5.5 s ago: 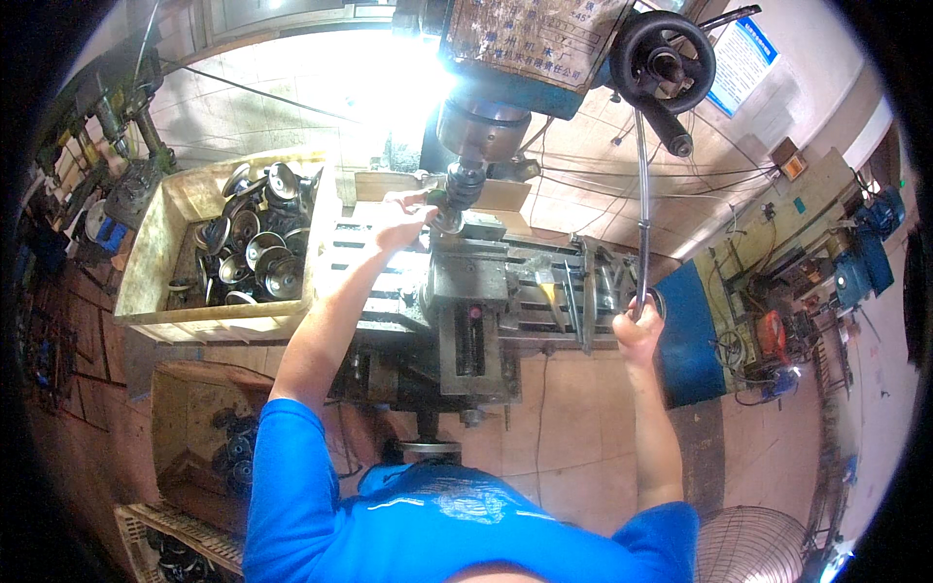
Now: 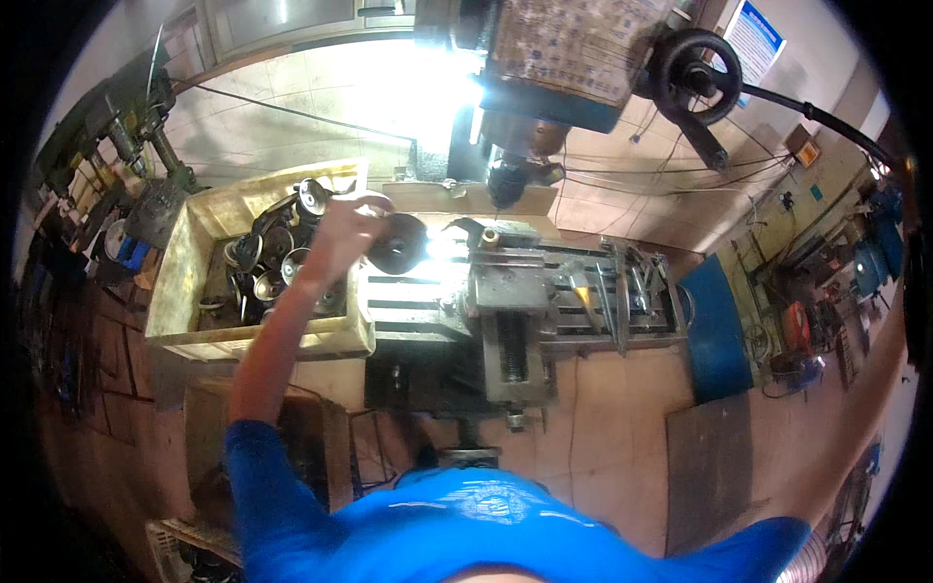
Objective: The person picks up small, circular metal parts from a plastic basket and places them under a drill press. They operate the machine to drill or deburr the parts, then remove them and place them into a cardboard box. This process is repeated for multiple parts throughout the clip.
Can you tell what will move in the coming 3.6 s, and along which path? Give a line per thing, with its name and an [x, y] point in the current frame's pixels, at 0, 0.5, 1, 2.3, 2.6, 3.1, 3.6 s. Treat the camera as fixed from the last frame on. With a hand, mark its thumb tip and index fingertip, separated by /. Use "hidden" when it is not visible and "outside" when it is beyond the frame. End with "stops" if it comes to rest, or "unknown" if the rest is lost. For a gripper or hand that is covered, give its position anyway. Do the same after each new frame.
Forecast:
long metal drill press feed lever: hidden hidden [815, 130] [686, 229] [680, 225] [667, 219] [693, 229]
round metal part: [397, 242] [476, 216] [485, 218] [487, 227] stops
left hand: [381, 223]/[390, 210] [456, 203]/[460, 200] [478, 195]/[481, 191] [482, 220]/[472, 205] stops

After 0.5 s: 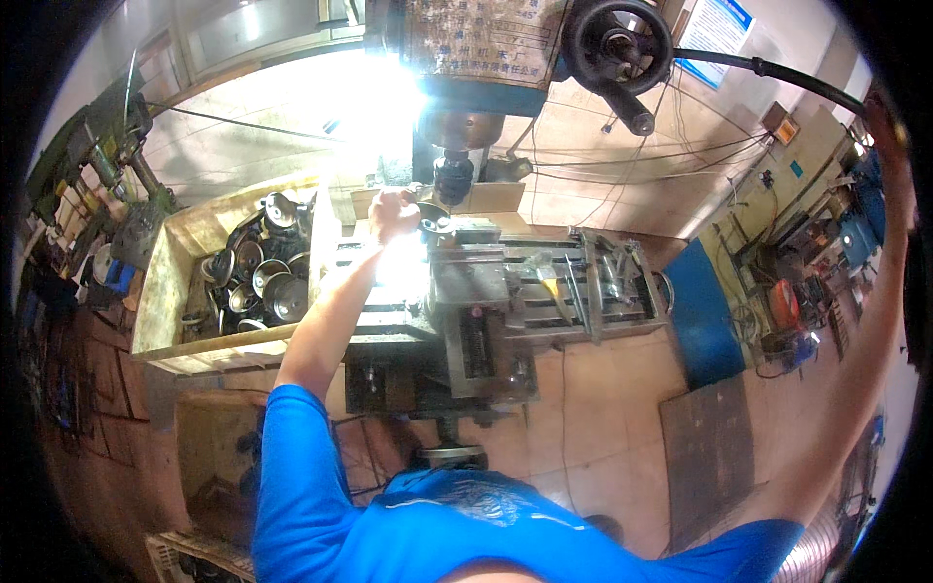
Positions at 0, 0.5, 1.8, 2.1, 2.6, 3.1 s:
long metal drill press feed lever: hidden [770, 92] [644, 209] [638, 207] [626, 203] [651, 209]
left hand: [411, 207]/[416, 204] [433, 197]/[437, 193] [436, 220]/[427, 207] stops

